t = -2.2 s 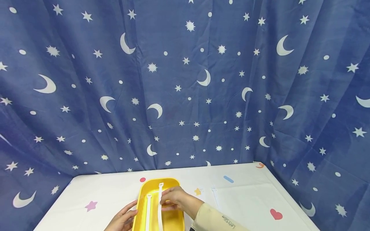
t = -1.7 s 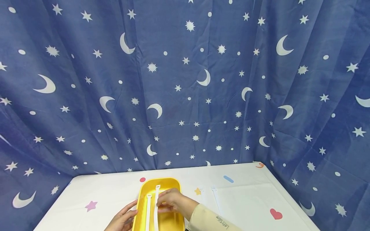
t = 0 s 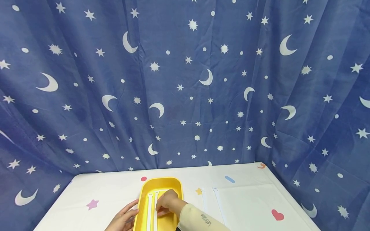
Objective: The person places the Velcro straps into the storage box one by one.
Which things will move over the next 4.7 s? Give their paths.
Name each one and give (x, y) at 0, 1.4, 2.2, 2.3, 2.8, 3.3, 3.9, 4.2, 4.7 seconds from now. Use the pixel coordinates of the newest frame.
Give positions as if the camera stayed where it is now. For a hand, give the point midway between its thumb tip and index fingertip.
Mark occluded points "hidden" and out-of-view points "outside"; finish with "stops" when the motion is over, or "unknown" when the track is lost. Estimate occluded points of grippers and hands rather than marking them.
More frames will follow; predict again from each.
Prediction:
right hand: (157, 208) (179, 184) (216, 186) (220, 188) (222, 198) (222, 201) stops

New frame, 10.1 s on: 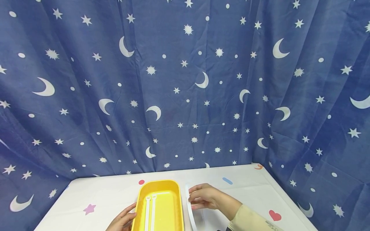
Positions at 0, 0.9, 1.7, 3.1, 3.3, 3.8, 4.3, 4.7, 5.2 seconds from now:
white Velcro strap: (190, 210) (178, 209) (168, 209) (158, 213) (157, 214) (157, 215) (158, 217) stops
right hand: (187, 197) (177, 199) (168, 199) (159, 206) (158, 207) (158, 211) (159, 215) (160, 217) (162, 204)

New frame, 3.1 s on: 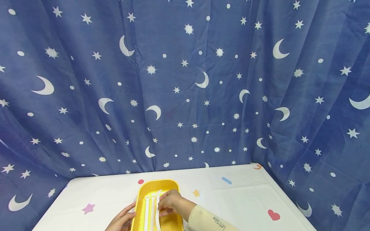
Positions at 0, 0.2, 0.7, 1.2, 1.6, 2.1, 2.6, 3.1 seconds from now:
right hand: (158, 206) (158, 207) (158, 211) (159, 215) (160, 217) (162, 204) (194, 185) (204, 196)

